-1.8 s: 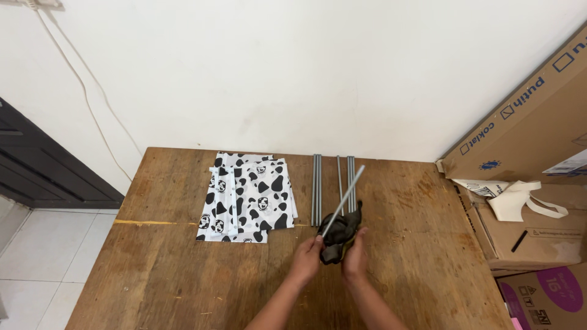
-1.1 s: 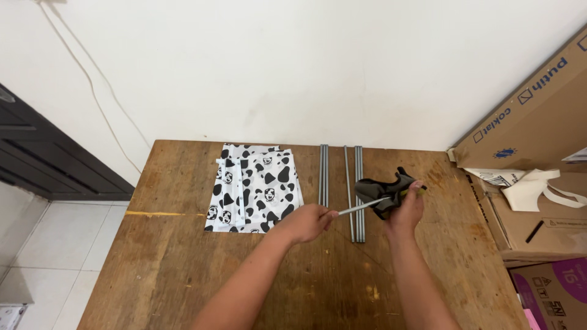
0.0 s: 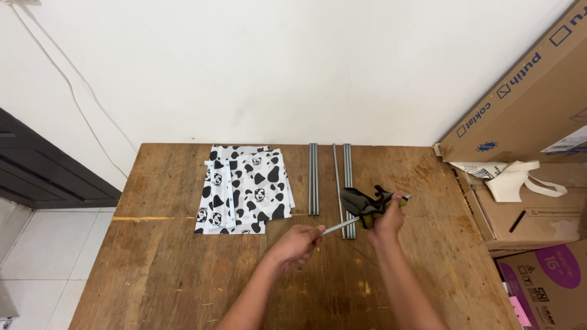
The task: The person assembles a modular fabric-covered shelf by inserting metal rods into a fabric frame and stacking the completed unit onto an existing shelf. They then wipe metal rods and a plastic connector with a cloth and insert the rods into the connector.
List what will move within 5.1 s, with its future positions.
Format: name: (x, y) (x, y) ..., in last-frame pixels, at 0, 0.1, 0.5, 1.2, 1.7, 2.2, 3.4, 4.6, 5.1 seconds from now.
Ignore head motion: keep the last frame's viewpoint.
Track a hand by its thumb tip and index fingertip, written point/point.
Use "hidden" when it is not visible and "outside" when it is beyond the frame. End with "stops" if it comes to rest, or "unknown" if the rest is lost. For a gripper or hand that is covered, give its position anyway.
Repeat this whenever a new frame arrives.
olive-green cloth with black trim: (367, 204) (363, 208) (349, 213) (360, 198) (313, 223) (308, 258) (306, 272) (358, 221) (339, 241)
short gray metal rod: (360, 217) (367, 216) (376, 205) (349, 221) (345, 201) (307, 226) (284, 179) (348, 229) (344, 238)
left hand: (324, 227)/(317, 246) (330, 226)/(321, 245) (338, 224)/(333, 231) (318, 243)/(311, 257) (316, 238)/(318, 237) (299, 206)/(307, 204) (278, 192)/(287, 195) (321, 242)/(317, 243) (334, 245)/(332, 249)
right hand: (401, 194)/(386, 192) (396, 198)/(377, 197) (382, 200)/(367, 201) (393, 192)/(375, 185) (336, 207)/(326, 212) (309, 221)/(302, 233) (317, 238)/(305, 249) (388, 208)/(374, 209) (363, 225)/(345, 231)

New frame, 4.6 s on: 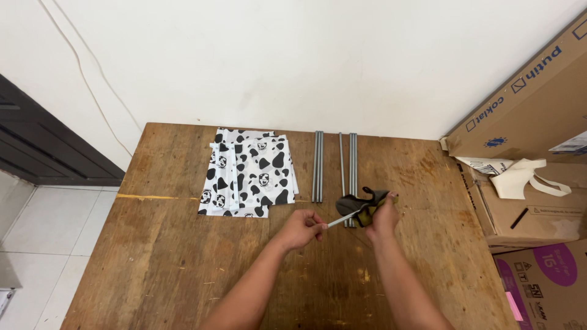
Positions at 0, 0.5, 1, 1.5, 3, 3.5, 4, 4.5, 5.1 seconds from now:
olive-green cloth with black trim: (362, 205) (343, 225) (349, 225) (345, 219) (349, 262) (352, 265) (362, 244) (368, 245) (364, 239)
short gray metal rod: (353, 214) (347, 222) (341, 235) (343, 222) (378, 238) (373, 228) (368, 233) stops
left hand: (325, 225)/(321, 226) (338, 229)/(336, 232) (327, 240)/(327, 246) (318, 233)/(312, 239) (353, 233)/(356, 226) (346, 224)/(349, 217) (338, 189)/(333, 186) (336, 178)/(329, 172) (315, 185)/(310, 179)
right hand: (395, 193)/(379, 193) (369, 209)/(350, 215) (381, 210)/(364, 215) (371, 202)/(355, 208) (344, 261)/(361, 246) (353, 258)/(355, 254) (369, 231)/(364, 235) (376, 222)/(367, 232) (376, 219)/(362, 226)

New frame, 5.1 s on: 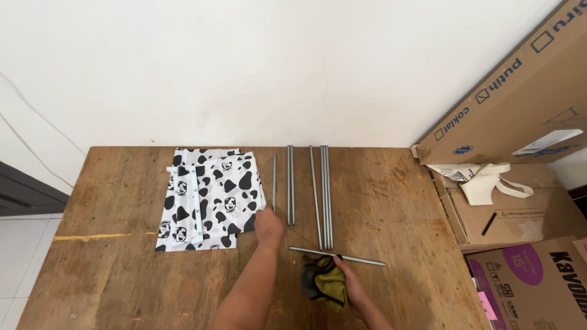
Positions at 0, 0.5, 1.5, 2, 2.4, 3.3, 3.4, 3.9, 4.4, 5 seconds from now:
olive-green cloth with black trim: (326, 281) (318, 254) (338, 239) (328, 241) (344, 237) (345, 230) (314, 245) (325, 242) (313, 281) (319, 290)
short gray metal rod: (274, 192) (301, 206) (340, 239) (347, 228) (337, 250) (347, 240) (345, 226) (328, 214) (302, 235) (307, 237)
left hand: (276, 220)/(271, 213) (281, 243)/(285, 244) (303, 268)/(295, 290) (308, 269)/(306, 283) (303, 272)/(299, 290) (290, 272)/(292, 284) (296, 273)/(299, 285) (294, 238)/(298, 242) (296, 234)/(304, 233) (303, 253)/(312, 253)
right hand: (338, 259)/(324, 266) (335, 243)/(317, 245) (363, 240)/(339, 232) (360, 239)/(342, 228) (371, 232)/(355, 231) (376, 223)/(358, 224) (342, 231)/(328, 235) (332, 220)/(318, 228) (309, 257)/(303, 264) (316, 260)/(311, 265)

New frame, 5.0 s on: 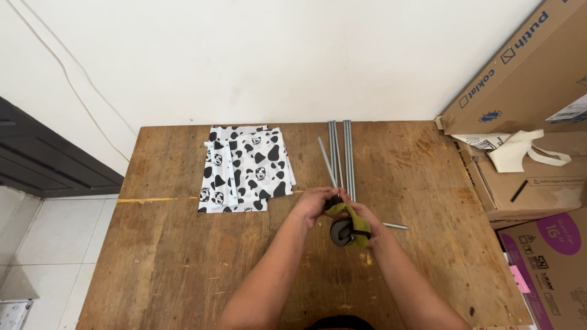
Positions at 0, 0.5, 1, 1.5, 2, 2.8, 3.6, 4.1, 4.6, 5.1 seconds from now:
olive-green cloth with black trim: (348, 223) (345, 215) (363, 184) (349, 187) (335, 198) (324, 243) (339, 240) stops
short gray metal rod: (369, 221) (369, 221) (369, 221) (369, 221) (369, 221) (369, 221) (369, 221) (349, 189) (348, 198) (349, 232)
short gray metal rod: (334, 182) (293, 151) (349, 196) (354, 188) (353, 186) (347, 205) (351, 192) (349, 197) (349, 199) (344, 229)
left hand: (331, 188)/(340, 189) (295, 169)/(301, 168) (328, 209)/(323, 212) (323, 209)/(322, 224) (327, 209)/(328, 225) (321, 215)/(318, 224) (324, 201)/(324, 198) (319, 210)/(322, 208) (319, 204)/(320, 199) (300, 194)/(299, 191)
right hand: (344, 193)/(340, 198) (358, 192)/(341, 204) (386, 172)/(371, 171) (376, 172)/(359, 176) (364, 180)/(349, 187) (327, 213)/(322, 226) (378, 220)/(380, 198) (382, 213)/(375, 205) (371, 213)/(375, 204) (395, 170)/(402, 171)

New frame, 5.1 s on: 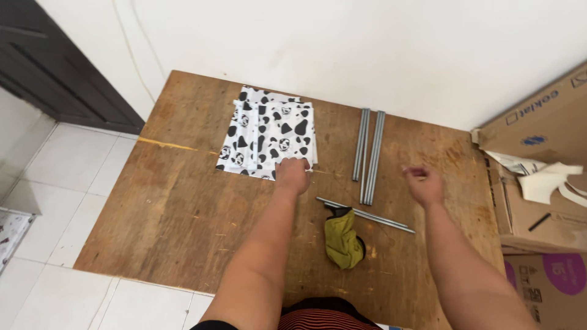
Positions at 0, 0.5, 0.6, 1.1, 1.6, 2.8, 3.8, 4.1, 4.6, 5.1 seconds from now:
olive-green cloth with black trim: (343, 237) (343, 237) (343, 237) (343, 237) (343, 237) (328, 225) (323, 172) (328, 177) (328, 179) (338, 177)
white plastic connector bar: (252, 136) (252, 136) (252, 136) (252, 136) (255, 112) (311, 161) (328, 162) (329, 172) (334, 173) (330, 184)
left hand: (308, 173)/(307, 170) (291, 169)/(289, 165) (285, 166)/(283, 162) (266, 154)/(265, 150) (266, 147)/(264, 148) (308, 187)/(308, 181) (322, 174)/(324, 177) (325, 176)/(321, 190) (323, 180)/(323, 197) (321, 192)/(321, 198)
right hand: (402, 170)/(408, 172) (391, 147)/(396, 148) (375, 148)/(380, 148) (287, 155)/(295, 153) (273, 155)/(283, 156) (317, 238)/(325, 220) (332, 167)/(325, 169) (348, 163)/(339, 173) (338, 171)/(331, 177) (352, 165)/(344, 171)

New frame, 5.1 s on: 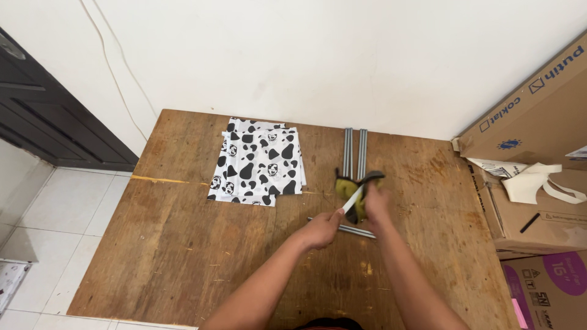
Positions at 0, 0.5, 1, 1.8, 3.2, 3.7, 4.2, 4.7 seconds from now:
olive-green cloth with black trim: (356, 193) (358, 194) (348, 198) (343, 201) (344, 202) (344, 210) (347, 209) (333, 209)
white plastic connector bar: (350, 202) (349, 205) (344, 197) (340, 198) (341, 200) (338, 200) (342, 199) (335, 179)
left hand: (340, 210)/(341, 217) (345, 215)/(342, 228) (338, 202)/(334, 220) (334, 199)/(332, 221) (334, 201)/(334, 222) (331, 203)/(335, 223) (328, 206)/(332, 230) (321, 197)/(334, 209)
right hand: (370, 180)/(361, 187) (374, 178)/(359, 183) (356, 187)/(349, 195) (354, 186)/(350, 202) (352, 188)/(347, 201) (347, 199)/(343, 209) (346, 201)/(345, 212) (328, 216)/(326, 208)

